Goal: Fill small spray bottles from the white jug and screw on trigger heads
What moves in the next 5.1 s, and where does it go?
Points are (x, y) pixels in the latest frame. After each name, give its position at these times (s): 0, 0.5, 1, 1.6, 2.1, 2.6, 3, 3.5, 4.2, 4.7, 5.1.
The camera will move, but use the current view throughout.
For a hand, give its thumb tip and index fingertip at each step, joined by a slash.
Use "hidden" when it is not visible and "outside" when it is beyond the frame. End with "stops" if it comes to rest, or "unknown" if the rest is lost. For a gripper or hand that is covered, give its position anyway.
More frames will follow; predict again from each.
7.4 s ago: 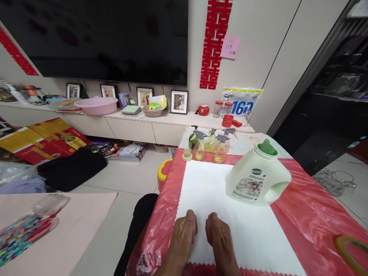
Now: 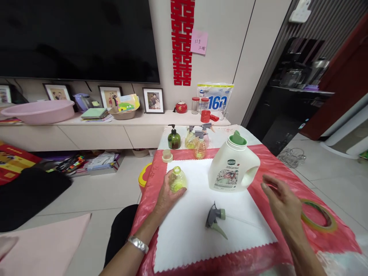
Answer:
white detergent jug with green spout: (233, 166) (231, 166) (227, 172) (225, 175) (216, 175) (214, 174) (211, 173) stops
right hand: (263, 183)/(264, 177) (245, 161)/(247, 164) (254, 164)/(249, 159) (253, 159)/(245, 156) (243, 157)/(235, 157) (240, 157)/(233, 156) (238, 156)/(233, 155) stops

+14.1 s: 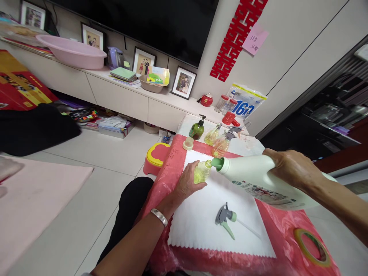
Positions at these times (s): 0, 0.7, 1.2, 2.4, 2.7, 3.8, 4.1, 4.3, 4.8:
white detergent jug with green spout: (265, 181) (265, 181) (265, 181) (264, 181) (260, 182) (258, 167) stops
grey and green trigger spray head: (225, 217) (225, 217) (225, 217) (225, 217) (225, 217) (225, 217) (225, 217) (225, 217) (247, 199)
right hand: (274, 168)/(269, 167) (274, 169)/(268, 167) (274, 169)/(269, 167) (274, 169)/(269, 168) (269, 172)/(265, 170) (259, 174)/(257, 169) (261, 189)/(264, 182) (243, 213)/(241, 208) (248, 202)/(244, 191)

